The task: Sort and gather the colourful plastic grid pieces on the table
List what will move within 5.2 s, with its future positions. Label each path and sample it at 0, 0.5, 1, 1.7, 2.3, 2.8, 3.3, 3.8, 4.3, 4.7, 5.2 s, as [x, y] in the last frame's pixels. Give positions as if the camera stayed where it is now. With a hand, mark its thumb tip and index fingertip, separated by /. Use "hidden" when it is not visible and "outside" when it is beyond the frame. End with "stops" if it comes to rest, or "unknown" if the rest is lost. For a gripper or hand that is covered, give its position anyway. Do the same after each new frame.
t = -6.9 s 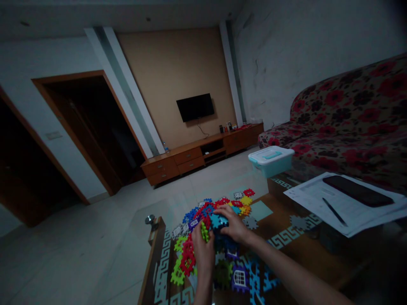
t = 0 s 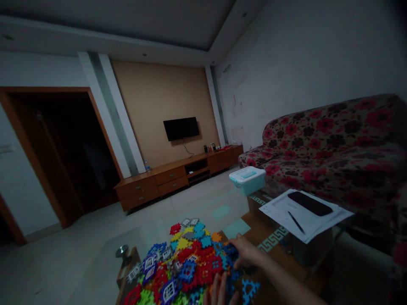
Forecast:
pile of colourful plastic grid pieces: [184, 264] [176, 267] [176, 274] [173, 276] [175, 277] [173, 275] [174, 279] stops
pinkish-red window grid piece: hidden hidden hidden [194, 279] [207, 304] outside stops
red window grid piece: hidden hidden hidden hidden hidden hidden [186, 303] outside outside stops
pinkish-red window grid piece: hidden hidden hidden hidden hidden hidden [202, 261] [204, 267] outside outside outside
right hand: [239, 274]/[229, 247] [229, 281]/[216, 249] [223, 301]/[214, 280] [218, 267]/[212, 264] [220, 266]/[213, 266] [203, 261]/[195, 254] [204, 272]/[202, 266] [205, 274]/[205, 268] outside outside [195, 300]/[185, 298]

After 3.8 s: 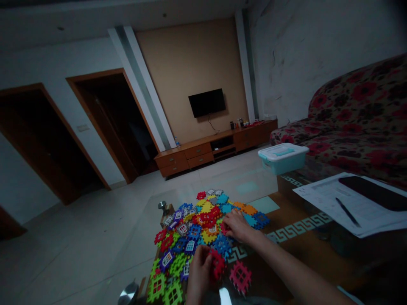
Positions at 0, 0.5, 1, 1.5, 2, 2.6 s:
red window grid piece: [216, 263] [211, 269] [208, 266] [209, 267] [205, 266] [204, 256]
pinkish-red window grid piece: [225, 229] [239, 268] [236, 271] [238, 278] stops
left hand: [215, 250]/[211, 254] [213, 282]/[217, 256] [211, 284]/[215, 261] [210, 284]/[209, 252] [206, 280]/[209, 255] [209, 258]/[206, 247]
right hand: [226, 234]/[226, 229] [242, 285]/[236, 268] [232, 285]/[226, 270] [217, 251]/[208, 248] [211, 259]/[204, 255] [219, 231]/[216, 232]

